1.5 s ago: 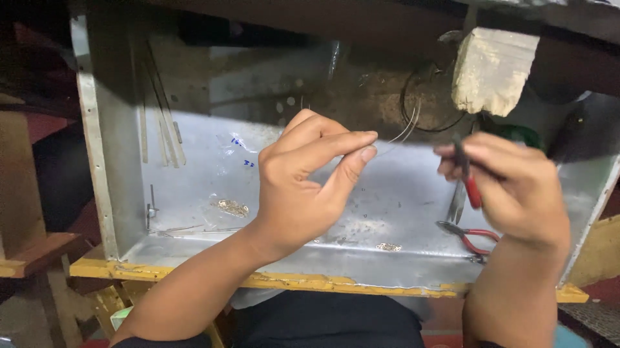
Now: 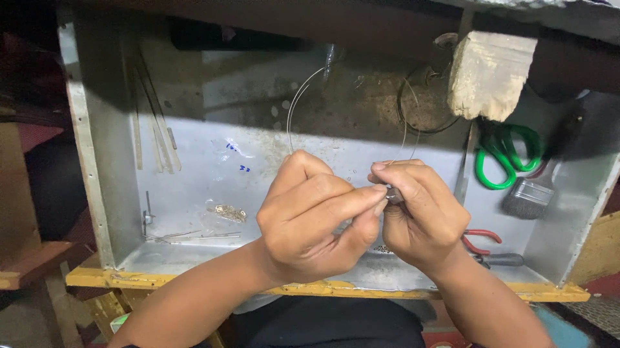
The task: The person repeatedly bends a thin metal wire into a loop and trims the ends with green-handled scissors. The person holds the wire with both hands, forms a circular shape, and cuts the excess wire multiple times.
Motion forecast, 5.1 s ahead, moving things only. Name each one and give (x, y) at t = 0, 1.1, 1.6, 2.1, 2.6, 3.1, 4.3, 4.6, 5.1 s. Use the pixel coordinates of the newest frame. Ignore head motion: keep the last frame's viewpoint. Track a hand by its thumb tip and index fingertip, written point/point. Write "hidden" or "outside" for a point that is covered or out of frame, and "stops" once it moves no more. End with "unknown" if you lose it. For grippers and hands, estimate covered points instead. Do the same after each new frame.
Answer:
thin metal wire: (351, 121) (385, 133) (379, 121) (381, 122) (381, 121) (383, 126) (376, 126) (373, 128) (378, 135)
pliers with red and black handles: (399, 196) (411, 237) (403, 219) (407, 215) (407, 216) (408, 220) (407, 224) (403, 225) (402, 230)
left hand: (373, 208)/(380, 193) (389, 240)/(405, 238) (390, 233)/(398, 227) (391, 226)/(397, 224) (392, 230)/(400, 224) (392, 233)/(402, 229) (391, 235)/(397, 233) (391, 239)/(401, 235) (387, 234)/(399, 236)
right hand: (389, 181)/(382, 174) (393, 224)/(375, 233) (386, 208)/(374, 194) (391, 206)/(387, 186) (391, 213)/(387, 187) (387, 232)/(383, 197) (392, 210)/(387, 192) (381, 233)/(371, 206) (387, 228)/(371, 220)

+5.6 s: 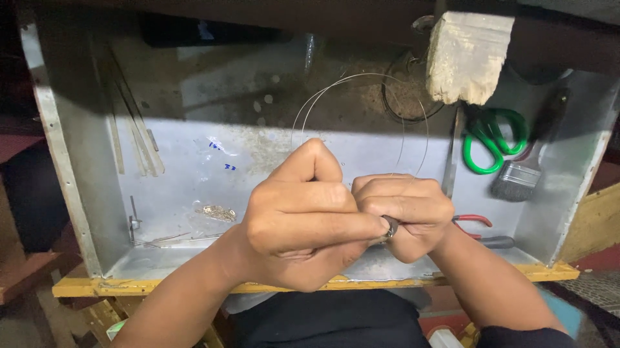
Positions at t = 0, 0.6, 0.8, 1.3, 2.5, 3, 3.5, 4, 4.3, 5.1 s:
thin metal wire: (360, 129) (361, 126) (360, 126) (361, 124) (364, 116) (363, 117) (362, 116) (361, 119) (357, 125) (358, 118)
pliers with red and black handles: (390, 225) (389, 218) (388, 217) (386, 215) (391, 211) (392, 208) (391, 207) (394, 211) (394, 221) (389, 210)
left hand: (370, 229)/(385, 228) (370, 224)/(383, 221) (370, 226)/(381, 223) (370, 223)/(379, 220) (377, 221)/(383, 221) (375, 220)/(383, 217) (376, 227)/(383, 215) (379, 226)/(388, 217) (376, 226)/(388, 224) (377, 226)/(384, 221)
right hand: (370, 210)/(375, 226) (369, 215)/(358, 208) (364, 206)/(362, 215) (365, 208)/(359, 205) (370, 197)/(369, 183) (373, 196)/(372, 177) (369, 192)/(370, 178) (372, 222)/(366, 189) (372, 214)/(364, 216) (371, 216)/(360, 189)

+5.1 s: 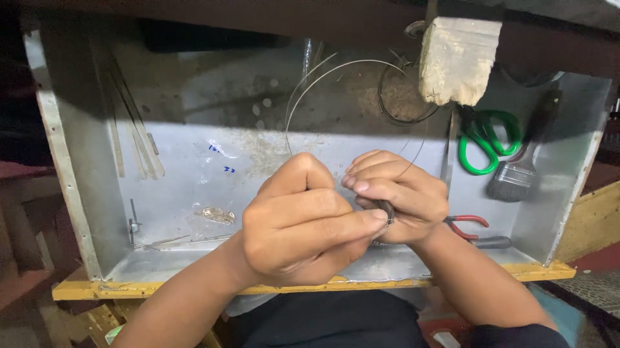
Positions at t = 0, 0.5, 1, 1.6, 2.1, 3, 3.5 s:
thin metal wire: (355, 120) (350, 120) (346, 119) (351, 134) (334, 117) (356, 149) (350, 146)
pliers with red and black handles: (386, 209) (383, 205) (382, 202) (390, 223) (426, 197) (433, 151) (433, 151)
green-handled scissors: (485, 137) (485, 137) (485, 137) (485, 137) (485, 137) (479, 147) (480, 168)
left hand: (374, 224)/(380, 219) (370, 219)/(375, 214) (367, 210)/(375, 211) (376, 227)/(381, 222) (368, 199)/(372, 194) (341, 156)/(349, 163) (337, 155)/(342, 158)
right hand: (368, 215)/(358, 190) (365, 208)/(358, 182) (361, 207)/(356, 181) (364, 212)/(363, 223) (410, 213)/(399, 195) (475, 157)/(518, 154) (466, 176)/(470, 157)

